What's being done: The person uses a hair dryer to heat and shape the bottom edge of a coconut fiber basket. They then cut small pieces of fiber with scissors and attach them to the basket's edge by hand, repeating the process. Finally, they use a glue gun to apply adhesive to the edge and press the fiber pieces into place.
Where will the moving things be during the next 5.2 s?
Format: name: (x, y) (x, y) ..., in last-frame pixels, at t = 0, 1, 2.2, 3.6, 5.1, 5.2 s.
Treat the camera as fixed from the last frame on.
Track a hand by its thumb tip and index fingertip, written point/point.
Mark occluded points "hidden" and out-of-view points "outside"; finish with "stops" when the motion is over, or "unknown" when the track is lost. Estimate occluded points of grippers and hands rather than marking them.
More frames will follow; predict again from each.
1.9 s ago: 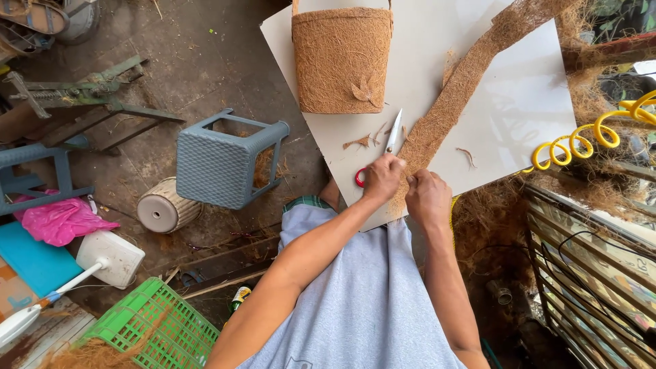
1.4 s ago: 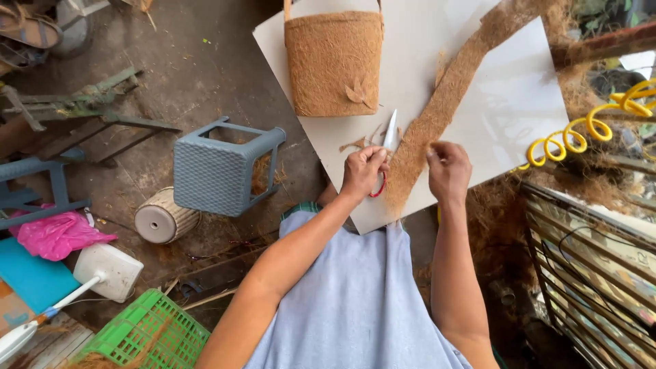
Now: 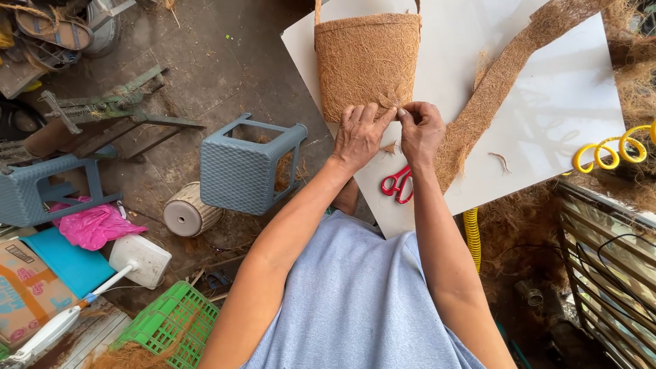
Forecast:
coconut fiber basket: (366, 66) (366, 66) (366, 66) (375, 60) (429, 49) (429, 50)
small coconut fiber piece: (397, 110) (396, 112) (402, 113) (392, 129) (425, 166) (429, 167)
left hand: (383, 123)/(398, 108) (380, 126)/(394, 109) (377, 146)/(373, 136) (365, 110)/(360, 117) (413, 159)/(359, 119) (414, 161)/(361, 121)
right hand: (401, 110)/(404, 108) (400, 113)/(400, 114) (419, 116)/(418, 107) (402, 127)/(403, 118) (433, 166)/(439, 162) (437, 166)/(442, 163)

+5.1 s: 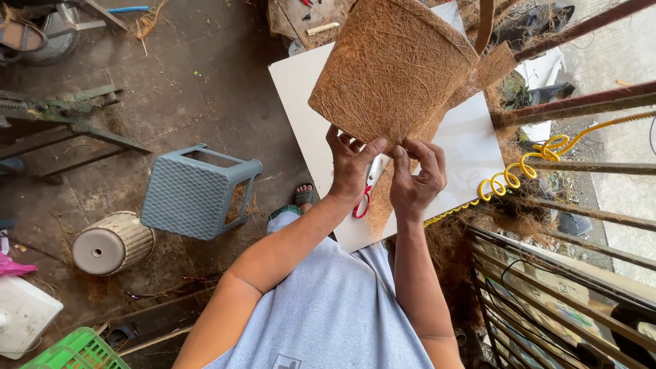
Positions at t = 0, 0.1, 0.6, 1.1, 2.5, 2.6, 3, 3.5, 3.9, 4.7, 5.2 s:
coconut fiber basket: (394, 72) (394, 72) (401, 80) (419, 101) (483, 161) (452, 158) (382, 133) (370, 96) (418, 76) (428, 68) (470, 41)
green spray gun with metal cup: hidden hidden hidden hidden hidden hidden hidden outside outside outside (589, 140)
small coconut fiber piece: (396, 141) (398, 142) (402, 149) (416, 158) hidden hidden hidden hidden hidden hidden hidden
left hand: (387, 137)/(342, 115) (389, 136)/(344, 116) (382, 128)/(354, 124) (398, 143)/(373, 140) (473, 219)/(446, 197) (447, 214)/(423, 204) (389, 198)/(370, 190) (383, 169)/(362, 158) (437, 151)/(401, 144) (462, 136)/(416, 130) (512, 123)/(428, 120)
right hand: (400, 144)/(405, 140) (402, 146)/(406, 141) (429, 164)/(433, 152) (413, 176)/(420, 162) (543, 256)/(553, 246) (551, 264)/(563, 257) (602, 225)/(611, 221) outside outside outside (578, 176)/(573, 162)

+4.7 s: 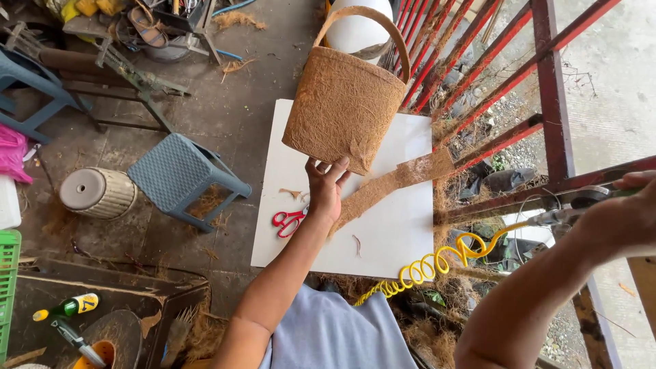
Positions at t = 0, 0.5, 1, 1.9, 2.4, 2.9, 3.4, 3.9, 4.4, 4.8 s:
coconut fiber basket: (343, 110) (367, 96) (378, 105) (374, 121) (381, 121) (374, 128) (376, 129) (375, 138) (399, 159) (404, 161)
green spray gun with metal cup: (620, 195) (434, 198) (425, 204) (428, 215) (430, 217) (439, 221) (435, 226) (487, 227) outside outside
left hand: (345, 159)/(323, 151) (369, 150)/(327, 140) (381, 159)/(336, 145) (375, 168)/(338, 159) (383, 173)/(343, 160) (369, 168)/(349, 166) (366, 173)/(349, 168) (351, 173)/(357, 178) (367, 202)/(377, 196) (367, 205)/(380, 197)
right hand: outside/(627, 183) (414, 220)/(414, 206) (413, 223)/(420, 205) (411, 228)/(416, 212) (410, 229)/(416, 214) (417, 232)/(421, 217) (413, 235)/(419, 218) (454, 235)/(464, 223) outside outside

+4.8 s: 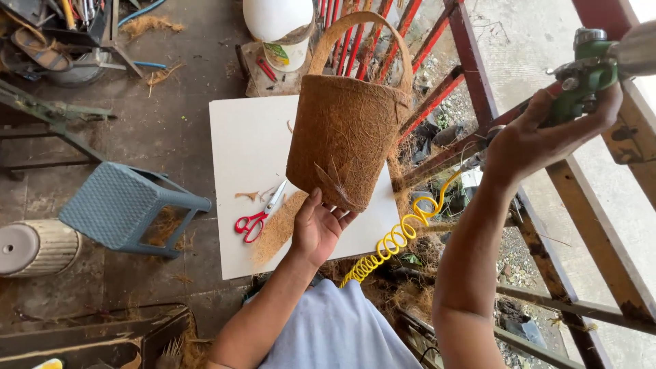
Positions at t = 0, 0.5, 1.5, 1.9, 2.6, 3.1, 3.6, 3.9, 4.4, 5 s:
coconut fiber basket: (344, 139) (315, 131) (317, 149) (321, 154) (326, 164) (329, 170) (325, 170) (329, 172) (328, 173) (324, 170)
green spray gun with metal cup: (587, 78) (552, 110) (401, 125) (401, 125) (401, 125) hidden hidden hidden hidden hidden
left hand: (319, 191)/(330, 180) (291, 182)/(299, 175) (293, 192)/(284, 191) (299, 207)/(285, 196) (303, 224)/(287, 202) (308, 229)/(285, 211) (302, 222)/(285, 214) (304, 224)/(289, 216) (302, 224)/(293, 209) (296, 216)/(284, 214)
right hand: (566, 88)/(615, 88) (513, 130)/(576, 136) (287, 236)/(314, 203) (322, 227)/(324, 219) (320, 234)/(328, 233) (321, 240)/(327, 238) (331, 245)/(329, 240) (323, 242)/(322, 240) (320, 238)/(319, 238) (333, 249)/(331, 243)

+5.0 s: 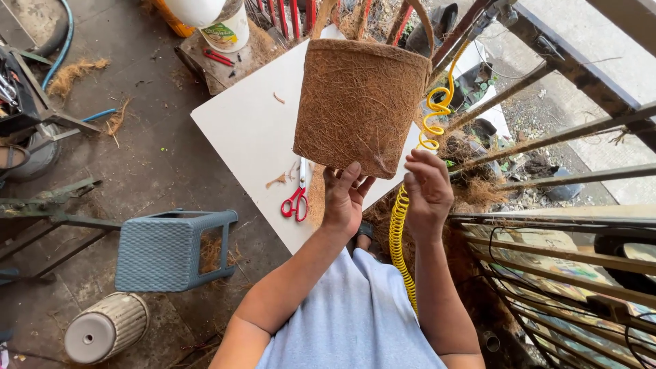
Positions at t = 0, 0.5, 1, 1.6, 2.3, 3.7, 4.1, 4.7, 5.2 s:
coconut fiber basket: (360, 107) (386, 117) (406, 125) (388, 172) (496, 237) (494, 225) (492, 215) (463, 206) (466, 210)
black hair dryer: hidden hidden hidden outside outside hidden (625, 314) (571, 302) (569, 302)
left hand: (357, 162)/(340, 169) (365, 161)/(367, 170) (373, 172)/(387, 164) (398, 228)/(388, 215) (489, 296)/(477, 275) (486, 273)/(474, 269) (485, 266)/(476, 263) (467, 261)/(441, 257) (467, 260)/(442, 261)
right hand: (408, 173)/(404, 168) (406, 176)/(413, 156) (426, 191)/(430, 168) outside outside unknown

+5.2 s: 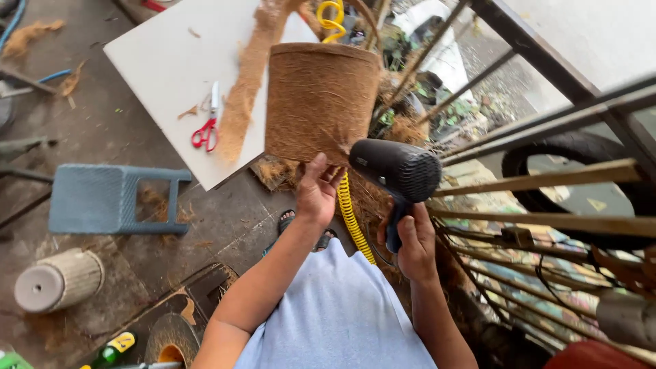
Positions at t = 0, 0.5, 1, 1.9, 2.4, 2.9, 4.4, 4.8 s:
coconut fiber basket: (321, 104) (333, 102) (330, 103) (326, 107) (326, 105) (324, 104) (378, 133) (367, 118)
black hair dryer: (398, 176) (405, 180) (404, 173) (408, 180) (404, 180) (409, 179) outside outside
left hand: (323, 155)/(308, 162) (332, 156)/(319, 166) (329, 157)/(315, 167) (310, 156)/(320, 164) (330, 161)/(308, 172) (332, 160)/(308, 161) (357, 185)/(362, 172) (360, 179)/(356, 158)
right hand: (410, 216)/(391, 196) (419, 221)/(397, 203) (419, 214)/(396, 193) (424, 220)/(400, 202) (421, 221)/(397, 202) (424, 218)/(400, 200) outside outside

